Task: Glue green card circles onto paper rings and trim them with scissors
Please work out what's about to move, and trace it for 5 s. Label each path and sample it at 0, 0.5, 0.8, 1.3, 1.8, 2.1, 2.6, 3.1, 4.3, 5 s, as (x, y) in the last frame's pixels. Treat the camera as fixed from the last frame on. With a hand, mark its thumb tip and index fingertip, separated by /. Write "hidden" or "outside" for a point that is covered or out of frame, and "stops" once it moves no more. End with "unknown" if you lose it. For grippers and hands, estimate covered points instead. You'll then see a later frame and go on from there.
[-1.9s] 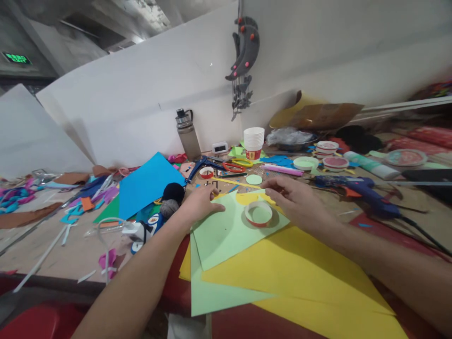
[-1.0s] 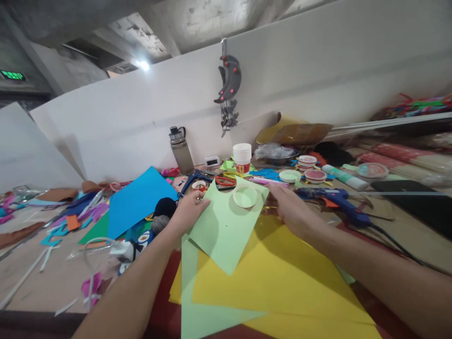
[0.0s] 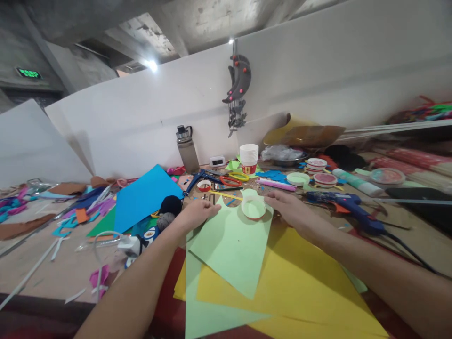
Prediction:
small light green card sheet: (234, 241) (245, 253) stops
red and white paper ring: (254, 209) (260, 215) stops
red and white paper ring: (204, 186) (214, 185) (221, 185) (235, 185) (253, 207) (253, 205) (245, 209) (239, 234) (242, 238) (246, 243)
left hand: (222, 207)/(212, 218) (211, 190)/(208, 187) (211, 189)/(209, 190) (231, 182)/(227, 189) (250, 197)/(250, 195) (251, 200)/(251, 195) (251, 215)/(245, 196) (248, 255)/(251, 221) (255, 240)/(250, 222) (228, 221)/(223, 212)
right hand: (262, 196)/(261, 202) (266, 193)/(260, 191) (268, 189)/(263, 190) (256, 202)/(258, 176) (252, 215)/(246, 193) (253, 215)/(251, 192) (268, 189)/(268, 182) (267, 191)/(265, 186) (271, 187)/(266, 187) (269, 194)/(271, 201)

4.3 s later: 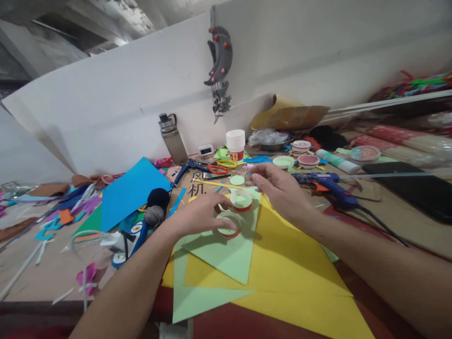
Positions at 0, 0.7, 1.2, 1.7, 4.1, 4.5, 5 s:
small light green card sheet: (227, 247) (227, 247) (216, 233) (198, 187) (164, 156) (166, 159) (174, 163)
red and white paper ring: (242, 201) (242, 201) (222, 181) (202, 161) (168, 128) (174, 132) (195, 145)
red and white paper ring: (228, 225) (233, 229) (228, 216) (234, 224) stops
red and yellow handled scissors: (219, 169) (219, 169) (219, 169) hidden (210, 164) (234, 162) (243, 187)
left hand: (238, 226)/(235, 209) (215, 210)/(209, 201) (211, 196)/(203, 199) (187, 169)/(185, 169) (170, 165)/(162, 156) (170, 167)/(167, 159) (175, 169)/(175, 160)
right hand: (253, 174)/(248, 174) (251, 180)/(253, 187) (231, 229)/(222, 212) (236, 241)/(229, 212) (208, 166)/(210, 160) (225, 169)/(224, 157) (230, 187)/(223, 178)

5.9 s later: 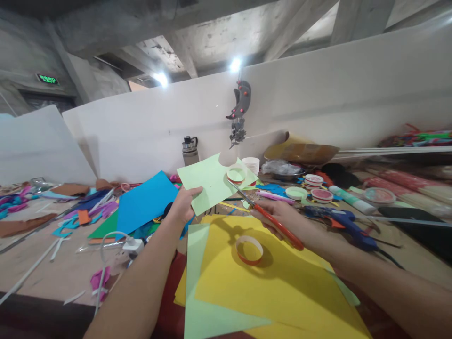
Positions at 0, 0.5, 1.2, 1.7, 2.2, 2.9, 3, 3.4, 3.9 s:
small light green card sheet: (208, 183) (212, 184) (219, 187) (223, 189) (228, 194) (216, 192) (203, 185) (208, 195) (210, 186)
red and white paper ring: (236, 175) (242, 175) (248, 177) (249, 176) (256, 177) (248, 196) (247, 199) (243, 209) (243, 209)
red and yellow handled scissors: (261, 210) (262, 208) (265, 205) (269, 204) (274, 203) (273, 206) (272, 204) (274, 205) hidden
left hand: (204, 187)/(201, 176) (210, 190)/(209, 179) (219, 194)/(217, 182) (224, 196)/(220, 184) (232, 202)/(225, 188) (219, 198)/(213, 187) (209, 193)/(203, 184) (210, 196)/(202, 185) (204, 191)/(201, 184)
right hand: (249, 211)/(248, 213) (249, 208)/(252, 211) (251, 204)/(261, 213) (253, 199)/(263, 211) (254, 200)/(263, 209) (250, 202)/(261, 213) (252, 201)/(264, 212) (257, 203)/(266, 214) unknown

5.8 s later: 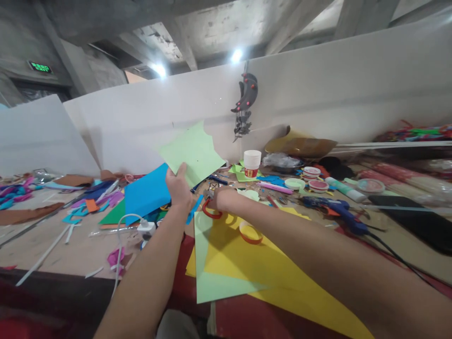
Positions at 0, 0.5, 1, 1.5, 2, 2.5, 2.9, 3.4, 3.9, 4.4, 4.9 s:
small light green card sheet: (192, 155) (206, 163) (245, 193) (255, 239) (266, 245) (266, 245) (266, 245) (266, 245) (252, 241) (260, 245) (264, 249)
red and white paper ring: (251, 232) (251, 232) (285, 183) (259, 210) (260, 223) (256, 212) (249, 217) (250, 219) (242, 214) (259, 222) (267, 227)
pen with red ends: (273, 202) (273, 202) (273, 202) (273, 202) (273, 202) (273, 202) (273, 202) (273, 202) (273, 202) (276, 195) (279, 188)
left hand: (186, 162)/(181, 155) (198, 166)/(195, 161) (235, 191)/(229, 183) (245, 214)/(235, 214) (248, 214)/(244, 215) (257, 209)/(255, 204) (254, 204)/(249, 210) (259, 226)/(258, 208) (250, 215)/(248, 204) (268, 230)/(266, 210) (275, 232)/(270, 209)

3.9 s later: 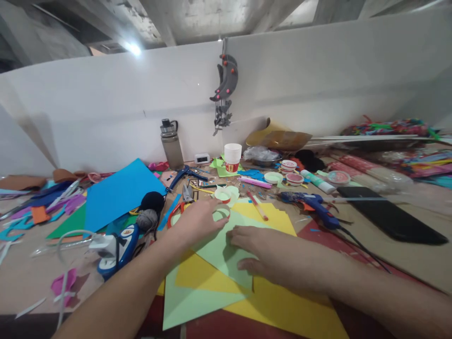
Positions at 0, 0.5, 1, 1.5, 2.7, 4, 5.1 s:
small light green card sheet: (230, 247) (237, 251) (240, 254) (236, 243) (246, 245) (247, 247) (253, 252)
red and white paper ring: (220, 215) (237, 225) (250, 228) (248, 218) (265, 243) (250, 232) (257, 235)
pen with red ends: (258, 207) (258, 198) (259, 190) (259, 182) (268, 179) (268, 178) (276, 174)
left hand: (227, 217)/(226, 204) (245, 234)/(244, 211) (252, 235)/(248, 209) (237, 225)/(236, 217) (269, 271)/(268, 234) (249, 249)/(245, 228) (263, 252)/(255, 224)
right hand: (239, 263)/(230, 253) (262, 204)/(248, 202) (256, 195)/(246, 195) (253, 186)/(250, 193) (253, 186)/(249, 188) (254, 184)/(252, 187) (259, 179)/(257, 182)

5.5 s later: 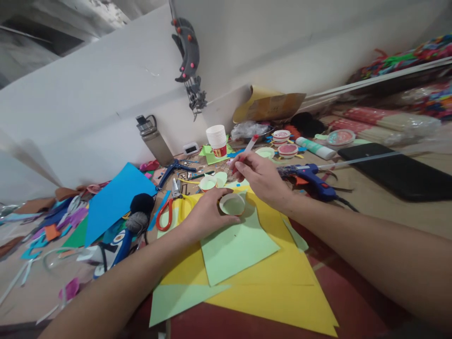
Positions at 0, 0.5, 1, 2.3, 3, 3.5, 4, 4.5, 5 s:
pen with red ends: (246, 152) (245, 152) (241, 168) (245, 175) (246, 171) (255, 168) (249, 173) (249, 172) (250, 169)
left hand: (242, 219)/(234, 193) (242, 217)/(232, 197) (243, 220)/(232, 196) (240, 215)/(233, 197) (240, 214)/(233, 197) (237, 214)/(233, 199) (236, 212)/(231, 198) (242, 219)/(229, 196) (237, 214)/(229, 197)
right hand: (235, 162)/(235, 165) (234, 163)/(233, 170) (234, 174)/(237, 184) (237, 183)/(241, 194) (236, 176)/(241, 188) (236, 173)/(236, 176) (233, 175)/(230, 176) (235, 173)/(235, 180) (238, 172)/(239, 182)

